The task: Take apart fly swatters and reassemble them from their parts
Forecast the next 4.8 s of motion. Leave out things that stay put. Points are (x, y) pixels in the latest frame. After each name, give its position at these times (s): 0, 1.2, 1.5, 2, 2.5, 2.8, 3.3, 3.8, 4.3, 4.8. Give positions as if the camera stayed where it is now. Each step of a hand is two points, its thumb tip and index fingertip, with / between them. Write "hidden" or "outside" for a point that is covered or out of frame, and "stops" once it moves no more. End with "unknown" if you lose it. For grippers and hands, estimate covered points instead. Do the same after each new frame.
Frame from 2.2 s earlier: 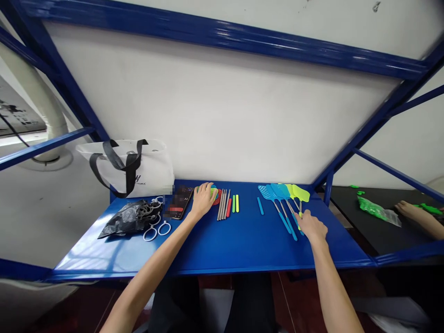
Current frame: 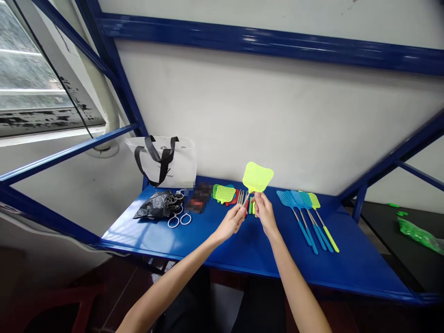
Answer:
yellow swatter head: (257, 177) (225, 194) stops
metal swatter rod: (243, 208) (208, 239) (232, 231) (255, 217) (247, 204) stops
blue swatter head: (285, 198) (285, 198) (285, 198) (285, 198) (285, 198) (285, 198) (285, 198) (285, 198) (271, 193) (252, 201)
blue swatter handle: (305, 234) (305, 234) (305, 234) (305, 234) (305, 234) (305, 234) (305, 234) (296, 240) (286, 247) (257, 262)
metal swatter rod: (296, 216) (296, 216) (296, 216) (296, 216) (296, 216) (296, 216) (296, 216) (296, 216) (277, 218) (254, 234)
left hand: (247, 206)/(244, 215) (223, 213)/(227, 219) (234, 203)/(233, 207) (240, 200)/(240, 200) (242, 214)/(242, 207) (244, 213)/(246, 205) (245, 211)/(246, 206) (241, 208)/(243, 206) (256, 211)/(259, 212) (255, 210)/(247, 226)
right hand: (256, 192)/(252, 201) (235, 193)/(240, 189) (239, 224)/(236, 230) (246, 214)/(251, 223) (246, 206)/(247, 210) (249, 204)/(250, 208) (275, 206)/(277, 209) (295, 217)/(299, 218) (277, 219)/(276, 228) (252, 221)/(249, 230)

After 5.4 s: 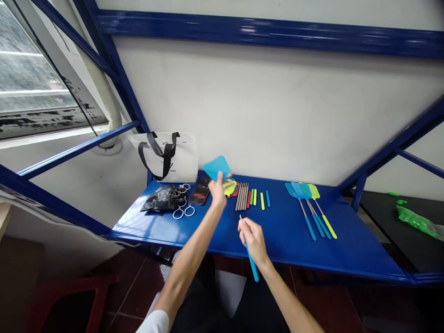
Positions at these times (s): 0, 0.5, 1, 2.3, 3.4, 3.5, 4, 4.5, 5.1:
blue swatter head: (216, 168) (226, 182) (225, 185) stops
blue swatter handle: (253, 265) (263, 256) (258, 220) (261, 215) (257, 194) (258, 195) stops
metal swatter rod: (243, 231) (258, 225) (269, 202) (278, 194) (291, 214) (285, 218) (275, 205) (245, 192) (246, 197)
left hand: (228, 172)/(230, 179) (225, 186)/(219, 181) (258, 227)/(255, 236) (261, 220)/(257, 234) (258, 199)/(258, 190) (259, 196)/(260, 188) (245, 191)/(245, 192) (241, 197)/(240, 195) (235, 200)/(237, 195)
right hand: (241, 219)/(241, 233) (256, 218)/(252, 227) (267, 198)/(265, 203) (273, 193)/(267, 203) (289, 195)/(286, 204) (282, 199)/(279, 208) (270, 190)/(269, 200) (243, 185)/(243, 183) (309, 205)/(308, 204)

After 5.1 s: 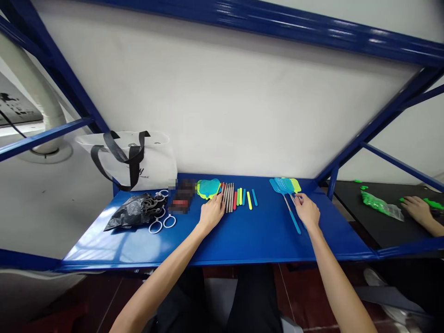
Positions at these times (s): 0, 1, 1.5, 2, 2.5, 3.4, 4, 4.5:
blue swatter head: (277, 185) (233, 180) (224, 171) (217, 152) (238, 165) (300, 165) (214, 183) (206, 184)
blue swatter handle: (296, 223) (256, 246) (242, 245) (247, 199) (243, 200) stops
metal swatter rod: (287, 203) (245, 211) (234, 206) (216, 194) (228, 199) (226, 252) (208, 237) (223, 224)
left hand: (222, 202)/(222, 195) (250, 215)/(254, 220) (231, 198)/(231, 207) (222, 190)/(222, 196) (231, 191)/(231, 201) (236, 222)/(234, 231) (213, 212)/(215, 213) (225, 198)/(225, 204)
right hand: (293, 198)/(292, 197) (251, 218)/(244, 220) (234, 237)/(233, 248) (249, 197)/(251, 197) (242, 184)/(240, 187) (283, 175)/(284, 185) (212, 187)/(221, 180) (224, 218)/(225, 223)

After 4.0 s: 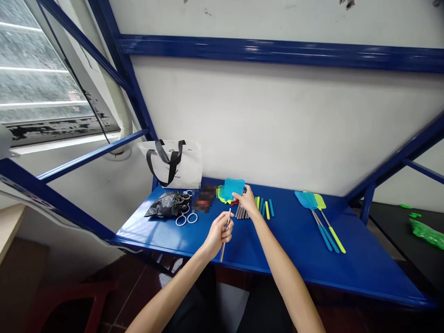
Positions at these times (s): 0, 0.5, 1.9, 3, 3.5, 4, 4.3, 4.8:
metal swatter rod: (225, 236) (240, 226) (251, 201) hidden hidden hidden hidden hidden
blue swatter head: (302, 199) (302, 199) (302, 199) (258, 172) (279, 180) (270, 184) (244, 170) (247, 167)
blue swatter handle: (325, 239) (325, 239) hidden (257, 234) (278, 227) (274, 239) (271, 235) (275, 209)
metal swatter rod: (315, 217) (315, 217) (315, 217) (258, 201) (278, 203) (272, 206) (246, 200) (241, 197)
left hand: (232, 214)/(234, 216) (244, 203)/(243, 208) (253, 214)/(256, 204) (263, 203)/(262, 212) (284, 201)/(281, 211) (272, 191)/(267, 201) (250, 187)/(248, 198) (245, 190)/(247, 199)
right hand: (232, 192)/(241, 187) (241, 222)/(242, 228) (316, 220)/(320, 223) (259, 222)/(254, 236) (276, 222)/(272, 224) (264, 238)/(255, 245) (271, 229)/(265, 238) (271, 204)/(272, 209)

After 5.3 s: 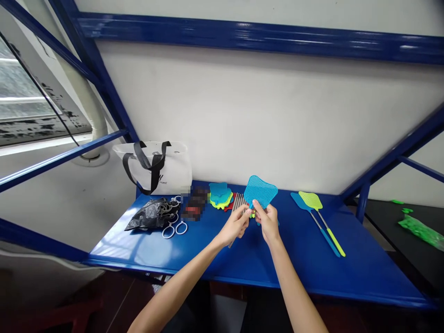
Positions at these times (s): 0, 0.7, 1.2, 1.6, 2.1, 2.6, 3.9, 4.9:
blue swatter head: (259, 192) (238, 197) (212, 191) (212, 191) (209, 190) (217, 190) (221, 197) (221, 197)
metal swatter rod: (239, 225) (216, 250) (213, 239) (243, 229) (247, 214) (248, 211) (248, 211) hidden
blue swatter head: (298, 200) (298, 200) (298, 200) (298, 200) (298, 200) (298, 200) (298, 200) (245, 182)
blue swatter handle: (332, 244) (332, 244) (332, 244) (332, 244) (332, 244) (332, 244) hidden (254, 246)
metal swatter rod: (316, 222) (316, 222) (316, 222) (316, 222) (316, 222) (316, 222) (316, 222) (251, 211)
left hand: (252, 209)/(251, 217) (228, 222)/(230, 230) (217, 212)/(219, 217) (253, 210)/(248, 214) (234, 186)/(232, 185) (231, 197)/(228, 191) (232, 203)/(233, 197) (257, 210)/(255, 217)
right hand: (255, 200)/(260, 210) (233, 198)/(240, 198) (226, 220)/(225, 224) (247, 225)/(246, 229) (247, 209)/(247, 211) (251, 208)/(252, 207) (320, 223)/(323, 225) (253, 234)/(247, 245)

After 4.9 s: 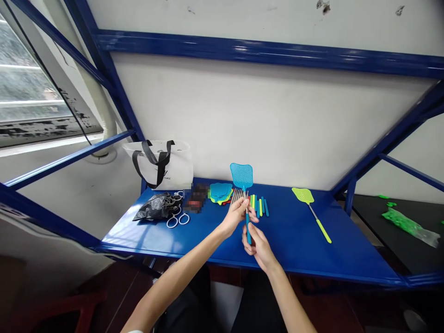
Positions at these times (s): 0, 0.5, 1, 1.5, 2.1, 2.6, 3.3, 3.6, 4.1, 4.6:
blue swatter head: (241, 176) (233, 176) (239, 178) (235, 172) (243, 183) (252, 197) (260, 200) (231, 192) (216, 189) (216, 189)
blue swatter handle: (248, 229) (241, 234) (243, 229) hidden hidden (286, 206) stops
metal swatter rod: (246, 202) (237, 204) (239, 202) (229, 208) (230, 215) (233, 224) (223, 229) (210, 224) (226, 216) (244, 204)
left hand: (252, 200)/(250, 207) (241, 197)/(240, 207) (243, 189)/(240, 200) (235, 190)/(235, 199) (240, 196)/(240, 204) (244, 212)/(243, 223) (229, 210)/(232, 212) (218, 207)/(218, 208) (228, 199)/(228, 203) (243, 204)/(246, 202)
right hand: (248, 221)/(243, 231) (240, 224)/(233, 225) unknown

